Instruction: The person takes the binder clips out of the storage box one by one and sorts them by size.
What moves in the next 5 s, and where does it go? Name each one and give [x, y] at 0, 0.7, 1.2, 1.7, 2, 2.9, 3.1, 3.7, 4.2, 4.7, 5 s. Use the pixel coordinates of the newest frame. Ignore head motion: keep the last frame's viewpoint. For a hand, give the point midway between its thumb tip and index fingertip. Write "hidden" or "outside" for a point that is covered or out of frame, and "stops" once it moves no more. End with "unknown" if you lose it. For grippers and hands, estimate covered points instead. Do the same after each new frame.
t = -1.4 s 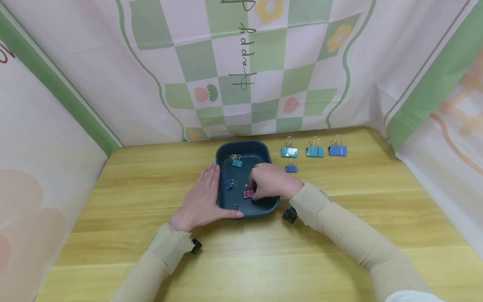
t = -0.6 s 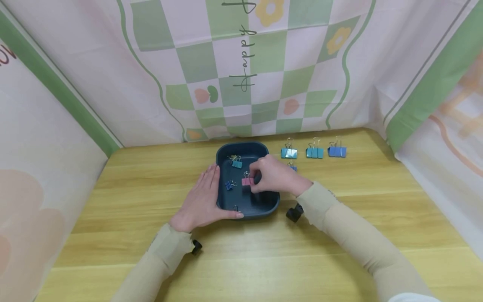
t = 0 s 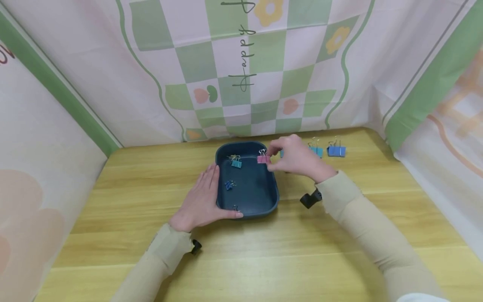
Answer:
pink binder clip: [263, 159] [292, 142] [309, 145] [315, 161] [314, 167] stops
right hand: [278, 163] [306, 146] [322, 150] [328, 165] [327, 171] [329, 158] [326, 147] [286, 148] [255, 149] [245, 151] [246, 155]

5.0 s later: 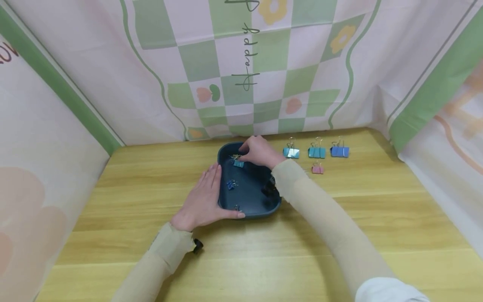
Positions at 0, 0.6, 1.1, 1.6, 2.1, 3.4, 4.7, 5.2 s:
medium teal binder clip: [239, 164] [236, 169] [236, 172] [235, 169] [234, 158] [298, 145] [344, 166] [344, 167]
right hand: [248, 155] [248, 165] [249, 171] [248, 171] [248, 160] [313, 149] [358, 169] [358, 166]

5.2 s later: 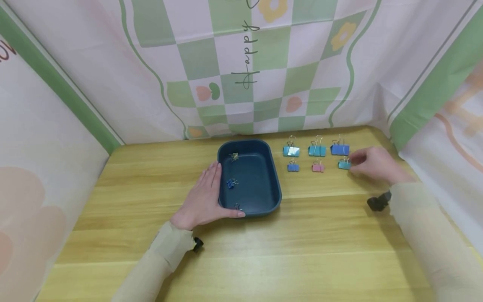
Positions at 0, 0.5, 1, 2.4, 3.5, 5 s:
small teal binder clip: [238, 207] [238, 207] [238, 207] [238, 207] [235, 205] [272, 155]
right hand: [358, 165] [336, 145] [299, 150] [245, 207] [246, 204] [286, 158]

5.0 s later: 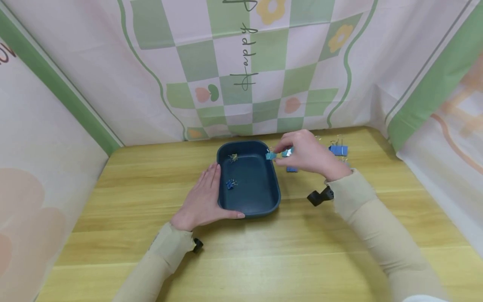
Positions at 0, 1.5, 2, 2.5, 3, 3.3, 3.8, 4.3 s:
small teal binder clip: [270, 156] [294, 183] stops
right hand: [285, 159] [308, 184] [307, 178] [294, 155] [264, 155] [247, 161] [239, 167] [240, 178]

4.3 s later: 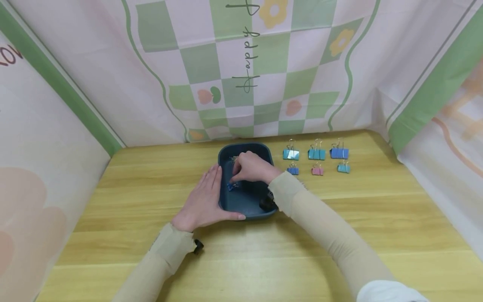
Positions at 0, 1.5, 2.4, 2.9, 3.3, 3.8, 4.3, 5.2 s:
small blue binder clip: [232, 186] [237, 186] [247, 157] [274, 147] [295, 153] [314, 169] [320, 183] [320, 184]
right hand: [241, 180] [248, 188] [258, 160] [286, 151] [307, 156] [325, 173] [333, 186] [313, 157]

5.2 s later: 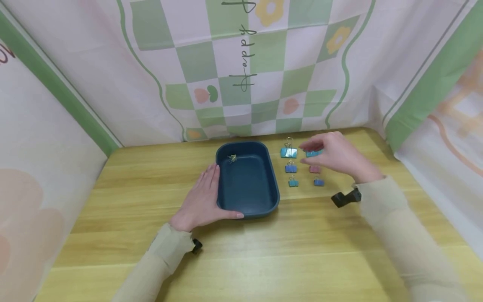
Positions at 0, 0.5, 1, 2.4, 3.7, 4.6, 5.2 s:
small yellow binder clip: [232, 157] [232, 157] [232, 157] [238, 161] [275, 130] [318, 139] [335, 158]
right hand: [311, 155] [274, 152] [244, 154] [245, 161] [286, 130] [330, 143] [348, 161]

